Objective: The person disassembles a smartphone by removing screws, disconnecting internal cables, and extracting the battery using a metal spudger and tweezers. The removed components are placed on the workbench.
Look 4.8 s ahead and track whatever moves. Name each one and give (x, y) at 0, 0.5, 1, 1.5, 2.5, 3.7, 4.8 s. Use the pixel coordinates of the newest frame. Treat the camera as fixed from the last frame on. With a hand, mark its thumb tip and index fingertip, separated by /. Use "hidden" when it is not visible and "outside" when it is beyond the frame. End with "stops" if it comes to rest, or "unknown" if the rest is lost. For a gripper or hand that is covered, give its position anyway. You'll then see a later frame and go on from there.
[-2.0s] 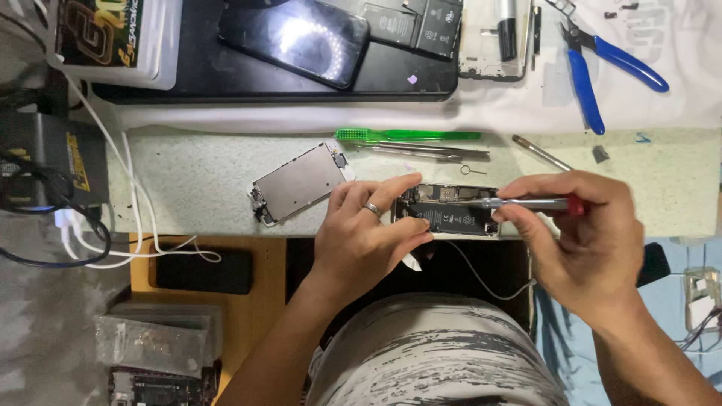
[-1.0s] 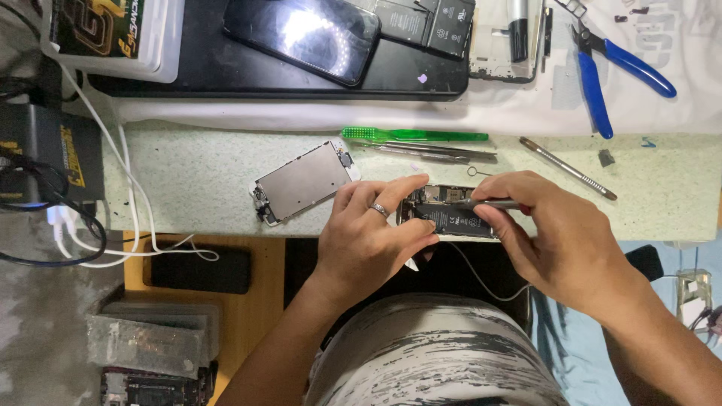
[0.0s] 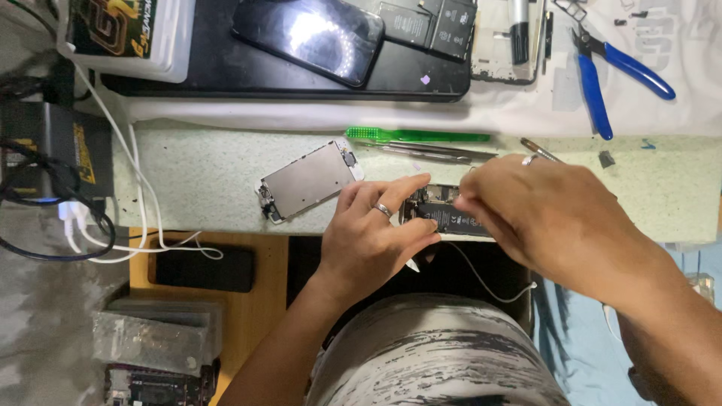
red-capped precision screwdriver: (453, 203) (470, 199) (458, 201) (474, 196) (530, 206) (582, 241) (543, 179)
left hand: (433, 243)/(429, 229) (434, 241)/(431, 229) (433, 233)/(435, 226) (429, 231)/(432, 229) (449, 209)/(449, 202) (640, 14)/(630, 13) (453, 242)/(442, 186)
right hand: (467, 211)/(476, 195) (478, 217)/(469, 186) (467, 216)/(467, 190) (470, 213)/(482, 177) (515, 213)/(551, 191) (569, 243)/(604, 231) (548, 194)/(557, 193)

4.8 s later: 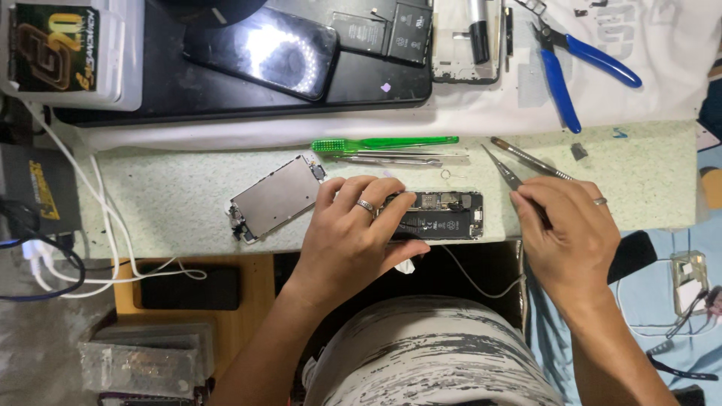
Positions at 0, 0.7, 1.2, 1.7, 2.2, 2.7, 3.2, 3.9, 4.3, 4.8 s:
red-capped precision screwdriver: (511, 179) (517, 175) (539, 191) stops
open phone chassis with battery: (433, 217) (431, 220) (431, 223) (417, 223) (417, 222) (420, 221) (415, 222) (423, 222) (430, 216) (426, 216)
narrow phone logic board: (434, 201) (434, 201) (434, 201) (415, 209) (414, 207) (417, 206) (412, 208) (415, 202) (422, 197) (423, 202)
left hand: (424, 251)/(407, 196) (420, 252)/(410, 199) (427, 255)/(412, 196) (422, 260)/(402, 193) (420, 259)/(395, 189) (421, 257)/(395, 195) (424, 257)/(394, 195) (421, 257)/(392, 184) (414, 229)/(404, 186) (400, 212)/(402, 204)
right hand: (518, 193)/(526, 193) (514, 186)/(526, 175) (455, 230)/(457, 207) (429, 219)/(435, 203) (428, 222)/(431, 205) (434, 218)/(436, 200) (431, 221)/(432, 202) (441, 210)/(437, 196) (450, 193)/(442, 184) (469, 203)/(461, 187)

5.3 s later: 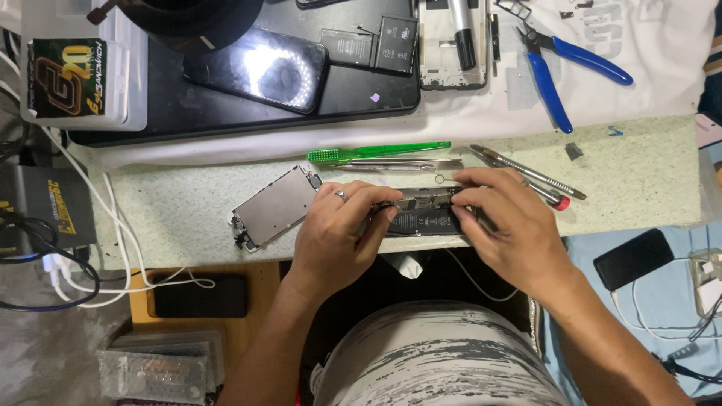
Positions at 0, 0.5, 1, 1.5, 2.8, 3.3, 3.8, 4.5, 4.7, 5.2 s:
left hand: (395, 211)/(397, 198) (393, 211)/(399, 199) (392, 210)/(399, 200) (394, 210)/(402, 202) (391, 211)/(400, 204) (391, 211)/(399, 202) (391, 211)/(400, 197) (417, 212)/(413, 193) stops

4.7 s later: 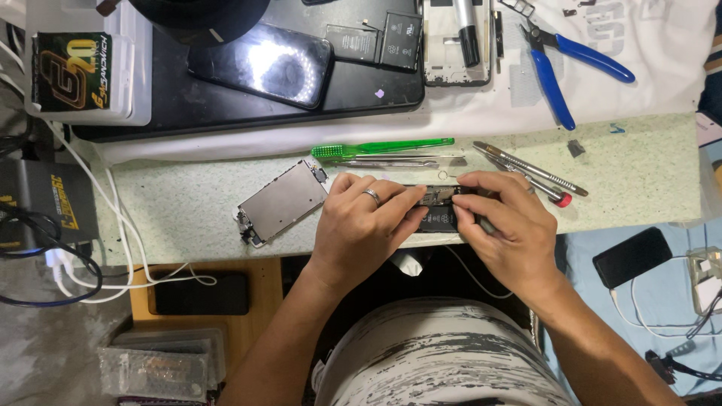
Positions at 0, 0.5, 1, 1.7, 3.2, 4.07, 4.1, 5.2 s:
narrow phone logic board: (434, 196) (434, 196) (433, 198) (433, 188) (430, 184) (402, 235) (403, 235) (401, 246)
left hand: (423, 211)/(417, 191) (423, 211)/(420, 192) (421, 209)/(418, 196) (405, 209)/(401, 158) (387, 198)/(383, 159) (374, 227)/(375, 220) (375, 227)/(376, 222) (380, 228)/(367, 246)
right hand: (458, 209)/(458, 195) (452, 214)/(459, 200) (452, 217)/(454, 184) (477, 188)/(481, 175) (474, 189)/(475, 175) (432, 264)/(434, 257) (431, 265)/(433, 257) (391, 236)/(386, 215)

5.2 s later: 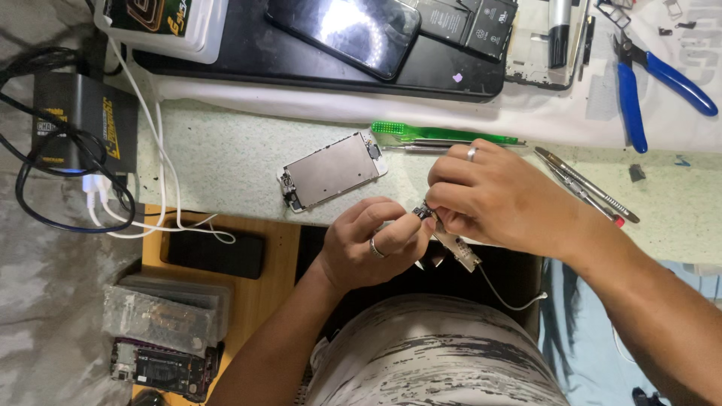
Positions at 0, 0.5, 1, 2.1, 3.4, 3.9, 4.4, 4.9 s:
narrow phone logic board: (450, 241) (449, 241) (456, 222) (479, 226) (479, 196) hidden hidden hidden
left hand: (431, 219)/(416, 234) (427, 226)/(424, 235) (433, 223)/(441, 212) (452, 220)/(456, 221) (454, 188)/(457, 174) (464, 198)/(472, 187) (459, 201)/(477, 191) (478, 221)/(489, 189)
right hand: (439, 229)/(440, 206) (448, 215)/(452, 202) (459, 258)/(469, 220) (515, 230)/(502, 221) (479, 223)/(491, 195) (489, 206)/(488, 197) (486, 220)/(495, 199) (499, 210)/(509, 199)

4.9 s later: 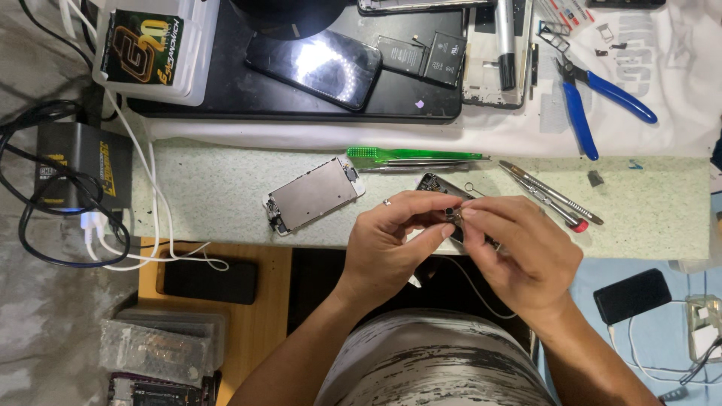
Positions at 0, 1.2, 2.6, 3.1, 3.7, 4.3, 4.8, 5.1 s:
small black camera module: (453, 214) (453, 214) (458, 220) (459, 233) (446, 211) (490, 226) (471, 227) (448, 108)
left hand: (449, 230)/(456, 200) (448, 226)/(455, 203) (450, 230)/(453, 220) (451, 230)/(447, 225) (442, 224)/(440, 210) (479, 236)/(483, 226) (467, 235)/(465, 222) (429, 201)/(424, 172)
right hand: (467, 219)/(472, 208) (469, 226)/(470, 207) (466, 227)/(465, 214) (469, 227)/(474, 223) (611, 189)/(618, 188) (512, 243)/(515, 217) (481, 228)/(477, 220) (468, 112)/(468, 114)

